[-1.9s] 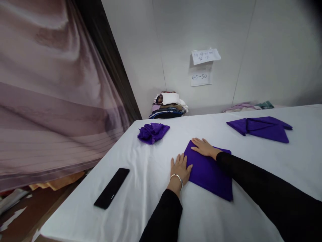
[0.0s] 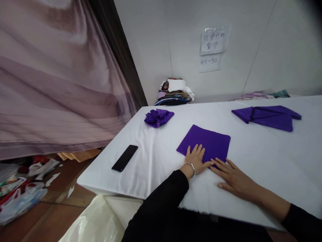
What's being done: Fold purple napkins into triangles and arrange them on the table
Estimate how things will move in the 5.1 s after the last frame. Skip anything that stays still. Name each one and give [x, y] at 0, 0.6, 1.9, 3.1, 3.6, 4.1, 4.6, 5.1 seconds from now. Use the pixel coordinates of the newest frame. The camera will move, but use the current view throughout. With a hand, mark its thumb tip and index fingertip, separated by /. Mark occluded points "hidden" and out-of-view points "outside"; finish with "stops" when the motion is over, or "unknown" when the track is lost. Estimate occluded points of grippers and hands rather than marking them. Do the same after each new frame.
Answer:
purple cloth napkin: [205, 145] [206, 145] [197, 142] stops
left hand: [210, 160]/[205, 148] [183, 146]/[182, 145] [199, 157]/[195, 146] [188, 144]/[181, 137] [188, 144]/[181, 138] unknown
right hand: [219, 186]/[210, 168] [219, 185]/[209, 165] [217, 150]/[215, 139] [185, 133]/[185, 128] [187, 133]/[188, 126] [190, 130]/[191, 125] [194, 146]/[191, 137] [208, 144]/[207, 135]

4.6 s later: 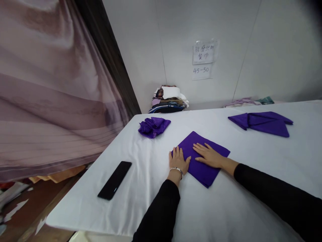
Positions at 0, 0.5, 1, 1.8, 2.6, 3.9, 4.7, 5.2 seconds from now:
purple cloth napkin: [201, 157] [201, 157] [201, 157] [201, 156] [191, 156] [203, 167] stops
left hand: [190, 156]/[181, 149] [182, 156]/[174, 150] [215, 183]/[206, 165] [203, 178]/[207, 177] [172, 173]/[178, 168] [188, 189]/[185, 175] [181, 199]/[183, 183] [182, 200]/[181, 191]
right hand: [197, 159]/[192, 148] [211, 155]/[208, 145] [211, 155]/[208, 144] [214, 155]/[209, 147] [213, 171]/[203, 167] [199, 153]/[194, 150] [198, 153]/[195, 146] [198, 154]/[195, 147]

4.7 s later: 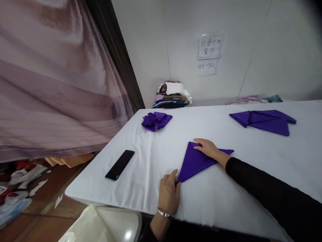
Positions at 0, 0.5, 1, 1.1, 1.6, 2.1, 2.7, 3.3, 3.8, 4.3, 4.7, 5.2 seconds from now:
left hand: [176, 184]/[178, 170] [176, 185]/[176, 177] [185, 172]/[187, 169] [196, 163]/[197, 158] [200, 157]/[195, 147] unknown
right hand: [195, 147]/[193, 140] [195, 147]/[193, 141] [195, 147]/[192, 140] [195, 147]/[192, 140] [196, 148]/[192, 140] [210, 142]/[206, 135] [195, 160]/[189, 147] [193, 160]/[188, 147] [194, 161]/[188, 149] [193, 161]/[188, 148] [194, 155]/[188, 146] [213, 145]/[209, 137]

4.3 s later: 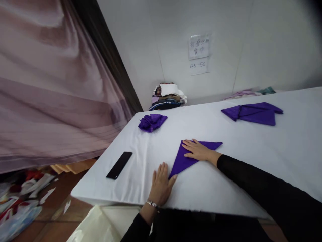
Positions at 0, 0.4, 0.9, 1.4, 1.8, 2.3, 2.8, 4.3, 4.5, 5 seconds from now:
left hand: [176, 175]/[169, 163] [198, 159]/[188, 146] unknown
right hand: [185, 156]/[181, 145] [186, 150]/[181, 143] [204, 140]/[201, 133] [195, 155]/[190, 143] [197, 153]/[192, 143] unknown

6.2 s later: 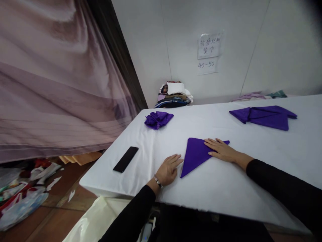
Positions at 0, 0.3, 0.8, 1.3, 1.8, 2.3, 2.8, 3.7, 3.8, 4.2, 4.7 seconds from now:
purple cloth napkin: [197, 152] [198, 152] [200, 152] [204, 165] [203, 158] [202, 157] [202, 156] [204, 155] stops
left hand: [174, 171]/[184, 160] [183, 169]/[192, 162] [188, 169]/[197, 168] [197, 161]/[201, 167] [195, 157]/[194, 152] [192, 155]/[192, 150] [190, 154]/[189, 151] [207, 160]/[204, 148] [212, 163]/[208, 149] [213, 164]/[210, 150] [210, 169]/[202, 152]
right hand: [209, 154]/[203, 143] [209, 153]/[203, 142] [206, 175]/[197, 160] [211, 180]/[205, 179] [207, 152]/[204, 147] [207, 147]/[207, 138] [208, 147]/[205, 137] [207, 145]/[205, 143] [208, 145]/[205, 143] [195, 152]/[190, 142] [195, 148]/[192, 140]

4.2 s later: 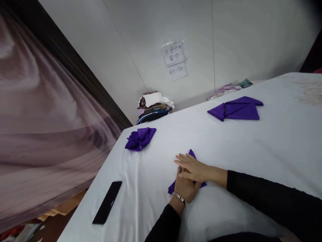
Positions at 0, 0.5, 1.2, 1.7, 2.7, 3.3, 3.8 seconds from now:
purple cloth napkin: [190, 175] [190, 175] [189, 185] [189, 185] [188, 190] [187, 187] [188, 187]
left hand: [203, 180]/[197, 164] [201, 187]/[190, 168] [174, 194]/[172, 185] [176, 191]/[175, 185] [178, 194]/[175, 192] [175, 194]/[173, 191] [175, 193]/[175, 190]
right hand: [181, 174]/[175, 160] [182, 164]/[178, 155] stops

